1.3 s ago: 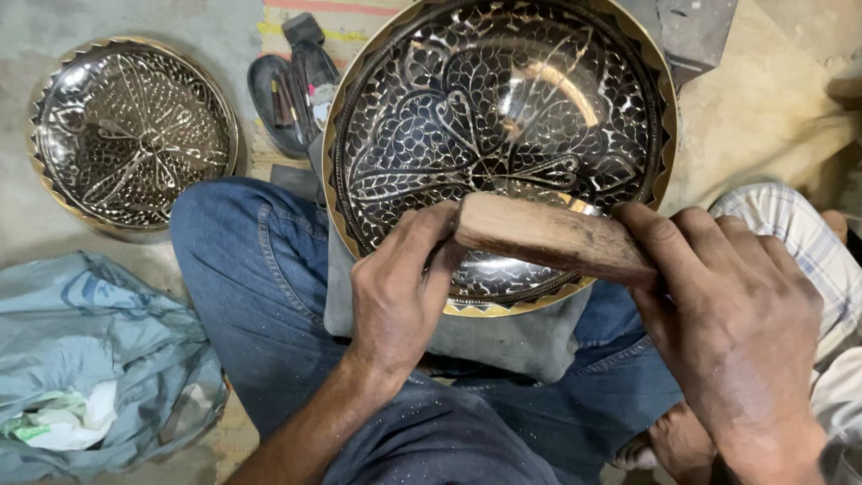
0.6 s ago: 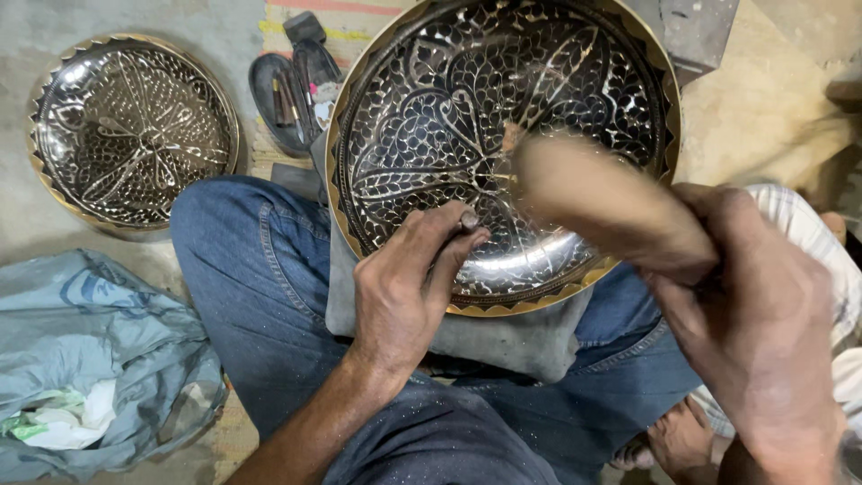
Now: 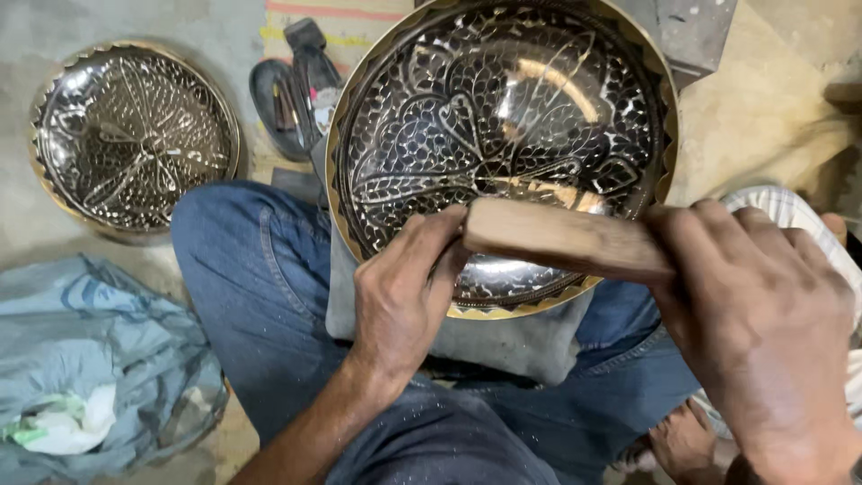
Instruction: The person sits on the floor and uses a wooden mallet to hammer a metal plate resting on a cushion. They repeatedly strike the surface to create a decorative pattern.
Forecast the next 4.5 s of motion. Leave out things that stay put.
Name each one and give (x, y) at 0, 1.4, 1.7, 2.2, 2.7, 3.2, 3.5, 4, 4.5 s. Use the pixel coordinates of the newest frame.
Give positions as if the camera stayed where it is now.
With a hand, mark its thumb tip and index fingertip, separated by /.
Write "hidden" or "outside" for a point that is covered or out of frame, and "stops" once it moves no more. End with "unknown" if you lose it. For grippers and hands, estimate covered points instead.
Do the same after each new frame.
wooden mallet: (572, 241) (559, 248) (578, 235) (645, 212) (638, 224) (609, 222) (553, 252) (589, 236) (548, 260)
small metal chisel: hidden hidden (468, 227) (467, 228) (468, 228) (468, 229) (468, 231) (468, 233) (484, 239)
right hand: (646, 267)/(666, 230) (636, 286)/(651, 243) (625, 282)/(660, 240) (631, 283)/(681, 222) (638, 288)/(681, 227) (615, 292)/(648, 244) (622, 297)/(639, 254) (620, 307)/(649, 252) (622, 312)/(633, 259)

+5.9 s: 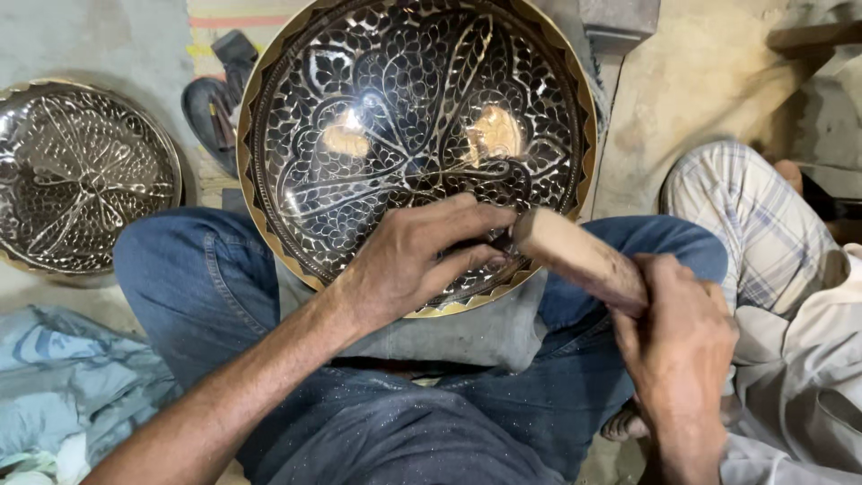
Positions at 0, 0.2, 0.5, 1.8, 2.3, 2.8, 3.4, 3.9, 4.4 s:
wooden mallet: (583, 260) (582, 261) (595, 263) (612, 257) (580, 259) (598, 262) (585, 246) (602, 240) (570, 245)
left hand: (494, 263)/(511, 228) (496, 261)/(514, 227) (494, 259)/(512, 226) (501, 264)/(520, 223) (503, 267)/(524, 225) (494, 255)/(507, 220) (488, 252)/(499, 216) (488, 253)/(500, 214) (489, 248)/(503, 208)
right hand: (617, 308)/(633, 276) (623, 303)/(647, 266) (629, 301)/(651, 273) (607, 297)/(627, 274) (606, 302)/(627, 269) (608, 296)/(632, 265) (617, 289)/(638, 251) (631, 293)/(659, 253) (619, 293)/(635, 260)

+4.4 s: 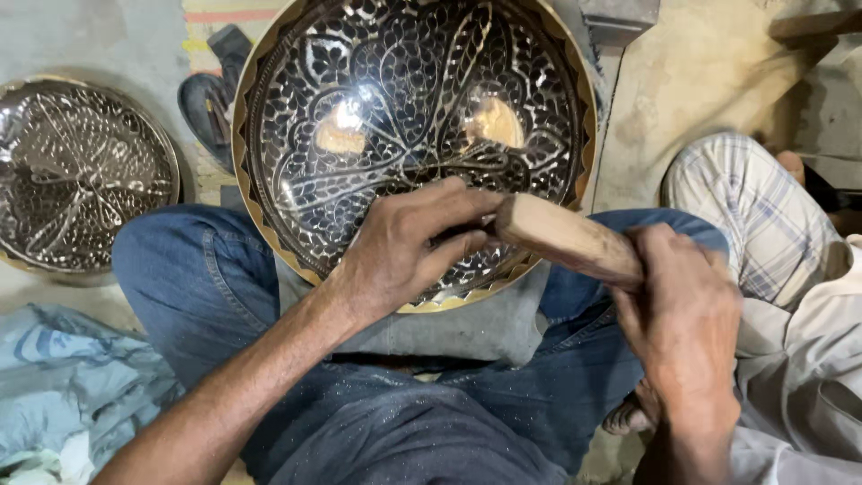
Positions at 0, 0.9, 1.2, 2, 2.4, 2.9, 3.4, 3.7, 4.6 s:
wooden mallet: (571, 240) (609, 241) (611, 237) (576, 245) (598, 241) (585, 225) (585, 236) (685, 216) (605, 237)
small metal chisel: (481, 225) (497, 222) (499, 224) (487, 230) (489, 223) (478, 218) stops
right hand: (620, 287)/(636, 253) (615, 274)/(639, 248) (608, 284)/(628, 254) (619, 290)/(637, 261) (614, 286)/(627, 233) (626, 283)/(643, 229) (627, 262)/(652, 241) (628, 263)/(661, 224) (625, 272)/(644, 237)

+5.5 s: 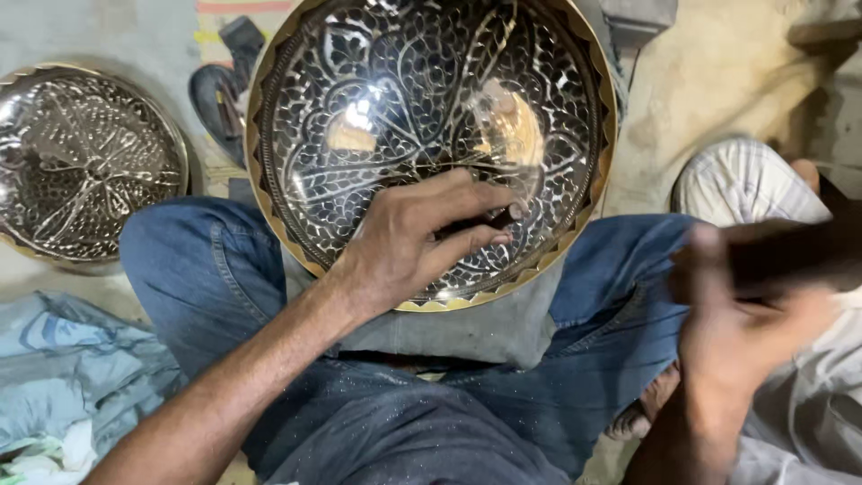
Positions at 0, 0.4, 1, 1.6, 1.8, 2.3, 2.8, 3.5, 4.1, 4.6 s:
wooden mallet: (774, 259) (769, 254) (682, 244) (609, 245) (668, 256) (664, 260) (573, 257) (614, 242) (632, 227) (629, 231)
small metal chisel: (498, 217) (504, 216) (504, 217) (501, 221) (501, 221) (500, 227) (487, 232) (489, 212) (496, 219) (501, 213)
right hand: (683, 240)/(708, 240) (688, 241)/(708, 246) (654, 254)/(668, 238) (644, 283)/(665, 252) (622, 261)/(637, 261) (622, 269)/(646, 257) (609, 285)/(627, 254) (611, 284)/(635, 251) (635, 253)/(668, 225) (628, 252)/(659, 225)

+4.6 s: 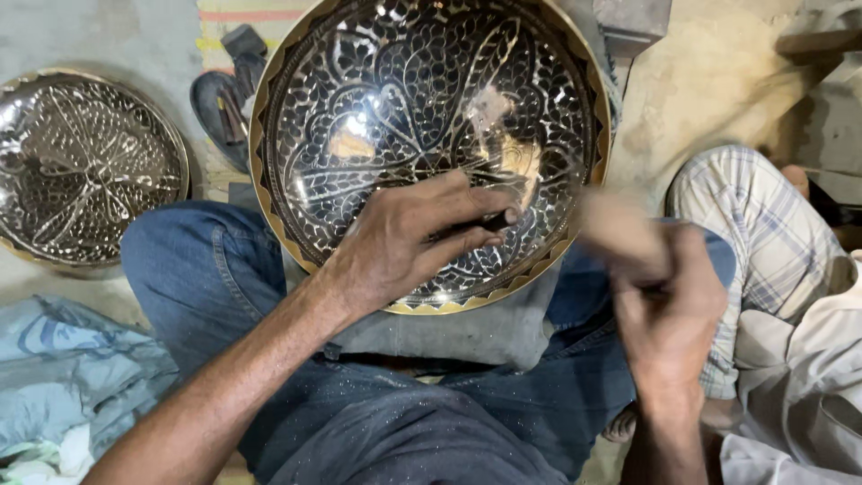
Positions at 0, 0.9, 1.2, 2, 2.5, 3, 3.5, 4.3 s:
wooden mallet: (624, 236) (663, 234) (604, 235) (595, 228) (662, 230) (576, 227) (580, 226) (645, 239)
left hand: (486, 245)/(507, 205) (488, 244)/(511, 210) (489, 246)/(511, 205) (479, 229)/(501, 200) (481, 236)/(497, 201) (480, 233)/(498, 198) (482, 228)/(497, 194) (484, 227)/(503, 195)
right hand: (622, 257)/(653, 230) (612, 259)/(639, 247) (613, 259)/(642, 239) (608, 271)/(622, 224) (624, 241)/(656, 230) (618, 268)/(630, 242) (622, 270)/(637, 244) (607, 255)/(630, 231)

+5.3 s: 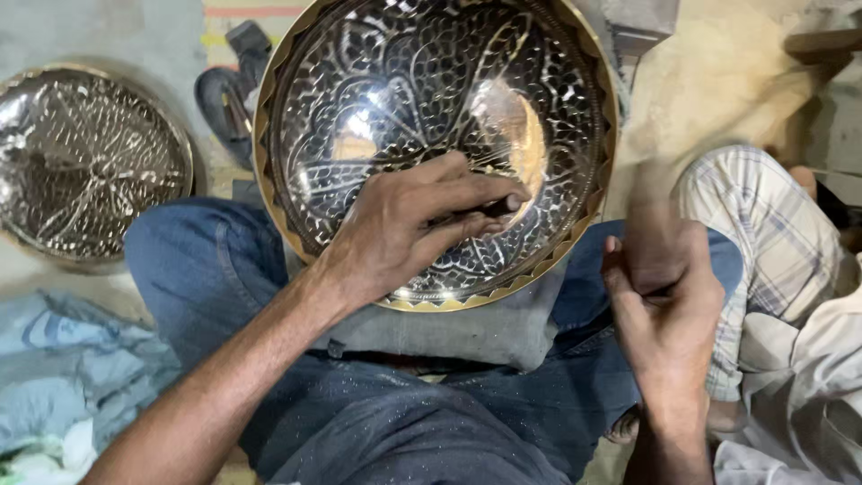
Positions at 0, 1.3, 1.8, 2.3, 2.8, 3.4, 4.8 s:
wooden mallet: (653, 229) (617, 196) (579, 220) (636, 214) (670, 205) (594, 209) (597, 220)
small metal chisel: (498, 206) (481, 187) (486, 196) (486, 194) (489, 194) (494, 195) (505, 195)
left hand: (486, 232)/(516, 193) (483, 211)/(495, 174) (484, 221)/(501, 187) (483, 224)/(501, 188) (483, 221)/(504, 185) (489, 223)/(515, 184) (495, 225)/(534, 185)
right hand: (608, 253)/(644, 242) (575, 222)/(611, 197) (596, 256)/(619, 206) (620, 232)/(657, 204) (608, 211)/(645, 205) (611, 249)/(633, 219) (601, 254)/(629, 232)

